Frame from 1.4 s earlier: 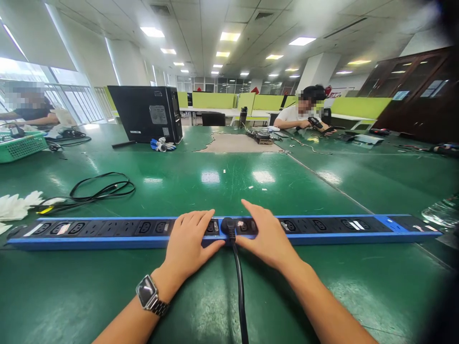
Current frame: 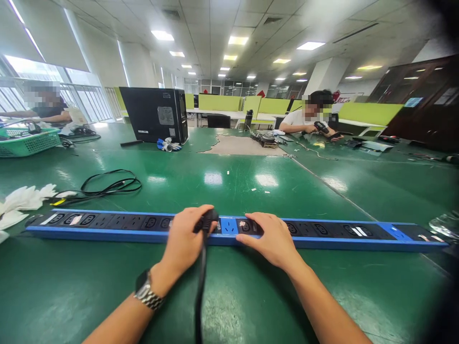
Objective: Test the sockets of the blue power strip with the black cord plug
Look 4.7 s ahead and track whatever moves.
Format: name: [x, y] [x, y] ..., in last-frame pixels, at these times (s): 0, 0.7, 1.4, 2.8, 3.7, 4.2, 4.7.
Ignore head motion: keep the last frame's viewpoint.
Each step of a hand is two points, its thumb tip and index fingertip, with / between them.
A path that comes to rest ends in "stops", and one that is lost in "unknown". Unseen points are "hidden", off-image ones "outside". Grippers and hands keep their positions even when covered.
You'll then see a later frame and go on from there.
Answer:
black power plug with thick cord: [209, 219] [231, 227] [285, 226] [233, 232] [176, 224] [186, 219] [234, 227]
left hand: [211, 222]/[210, 210] [222, 240]/[221, 217] [223, 240]/[220, 215] [231, 233]/[239, 219] [180, 226]/[183, 216] [195, 224]/[196, 212] [226, 234]/[235, 216]
right hand: [238, 235]/[245, 218] [227, 234]/[224, 218] [278, 228]/[275, 218] [250, 232]/[243, 212] [245, 224]/[251, 237] [250, 220]/[255, 235] [241, 231]/[239, 222]

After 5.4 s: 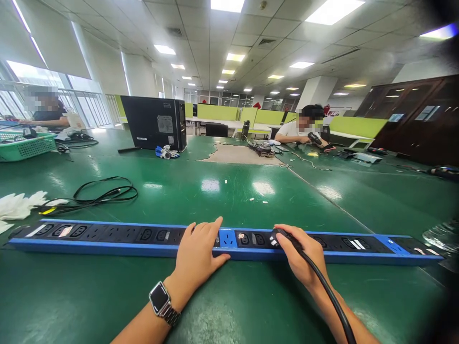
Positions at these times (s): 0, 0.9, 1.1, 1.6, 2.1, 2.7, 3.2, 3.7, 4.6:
black power plug with thick cord: [281, 234] [284, 242] [293, 232] [231, 233] [233, 236] [230, 238] [230, 241] [230, 239] [177, 236]
left hand: [225, 254]/[223, 219] [225, 255]/[223, 221] [225, 255]/[222, 220] [217, 249]/[221, 219] [220, 250]/[222, 220] [220, 250]/[223, 220] [222, 254]/[231, 230] [226, 249]/[234, 230] [180, 242]/[183, 229]
right hand: [279, 233]/[275, 227] [271, 243]/[275, 230] [280, 231]/[280, 227] [226, 232]/[234, 237] [227, 234]/[232, 237] [225, 241]/[228, 233] [238, 250]/[230, 235] [237, 250]/[238, 228] [234, 252]/[237, 234]

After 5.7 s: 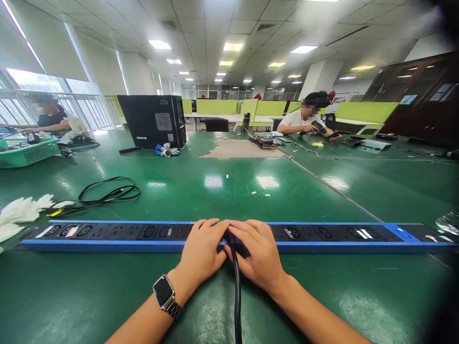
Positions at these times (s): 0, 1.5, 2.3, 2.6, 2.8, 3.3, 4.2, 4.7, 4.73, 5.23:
black power plug with thick cord: [230, 237] [289, 228] [281, 234] [286, 234] [298, 222] [233, 232] [228, 237] [230, 228] [228, 222] [174, 230]
left hand: [223, 245]/[233, 224] [230, 247]/[227, 216] [229, 248]/[228, 220] [229, 247]/[227, 218] [229, 247]/[226, 217] [224, 245]/[228, 218] [223, 244]/[212, 208] [233, 225]/[235, 214] [232, 221]/[232, 209] [182, 234]/[181, 223]
right hand: [231, 244]/[228, 230] [281, 229]/[278, 221] [275, 235]/[272, 223] [274, 233]/[277, 226] [276, 222]/[276, 216] [230, 235]/[231, 228] [217, 211]/[216, 223] [244, 222]/[244, 231] stops

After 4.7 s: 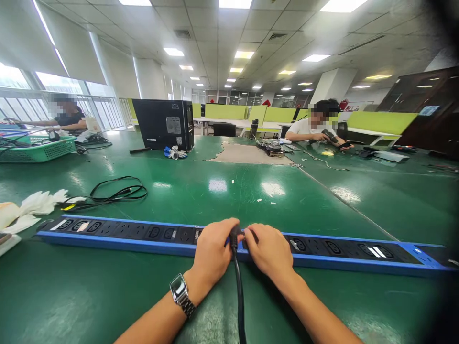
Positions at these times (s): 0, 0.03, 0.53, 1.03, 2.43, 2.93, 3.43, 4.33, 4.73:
black power plug with thick cord: [235, 234] [232, 228] [179, 232] [185, 236] [167, 222] [230, 231] [233, 236] [237, 245] [236, 239]
left hand: [237, 232]/[240, 221] [237, 227]/[238, 215] [187, 237]/[186, 226] [204, 209]/[195, 226] [178, 218]/[177, 208] [239, 236]/[237, 226] [239, 241]/[238, 233] [248, 221]/[243, 231] [227, 219]/[232, 228]
right hand: [248, 229]/[248, 238] [247, 229]/[248, 238] [247, 228]/[248, 237] [247, 229]/[248, 236] [246, 228]/[248, 235] [245, 228]/[248, 235] [245, 228]/[248, 235] [253, 230]/[252, 240] [243, 245]/[238, 229]

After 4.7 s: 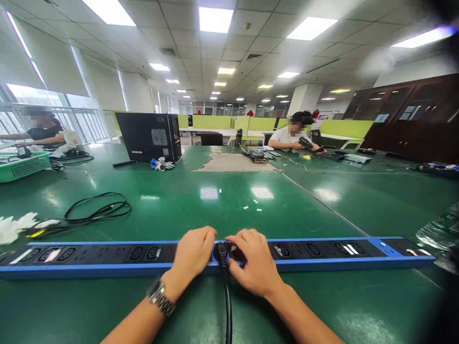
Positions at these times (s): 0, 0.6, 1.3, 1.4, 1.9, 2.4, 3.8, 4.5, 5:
black power plug with thick cord: [222, 251] [240, 242] [277, 243] [277, 245] [281, 244] [278, 241] [274, 255] [271, 251] [273, 250]
left hand: [212, 231]/[218, 241] [207, 242]/[204, 251] [208, 245]/[208, 246] [208, 245]/[208, 246] [207, 245]/[208, 244] [208, 244]/[209, 244] [208, 246]/[209, 242] [207, 246]/[209, 245] [207, 246]/[208, 247]
right hand: [229, 257]/[223, 241] [230, 232]/[228, 227] [267, 244]/[266, 237] [268, 244]/[267, 238] [269, 241]/[270, 241] [265, 239]/[267, 244] [251, 232]/[261, 249] [275, 258]/[271, 245] [260, 245]/[266, 247]

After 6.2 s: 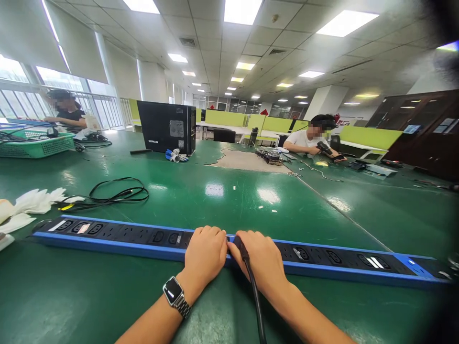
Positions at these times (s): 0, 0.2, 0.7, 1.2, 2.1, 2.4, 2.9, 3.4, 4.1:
black power plug with thick cord: [240, 246] [241, 248] [236, 248] [242, 247] [241, 211] [187, 234] [188, 241] [186, 247] [189, 241]
left hand: [225, 240]/[226, 240] [220, 235]/[225, 228] [215, 232]/[221, 230] [234, 261]/[243, 237] [243, 215]/[240, 204] [196, 234]/[195, 224] [184, 241]/[197, 231] [213, 223]/[201, 237] [182, 222]/[192, 225]
right hand: [234, 244]/[237, 242] [247, 254]/[232, 235] [227, 227]/[230, 237] [252, 223]/[243, 231] [252, 240]/[249, 240] stops

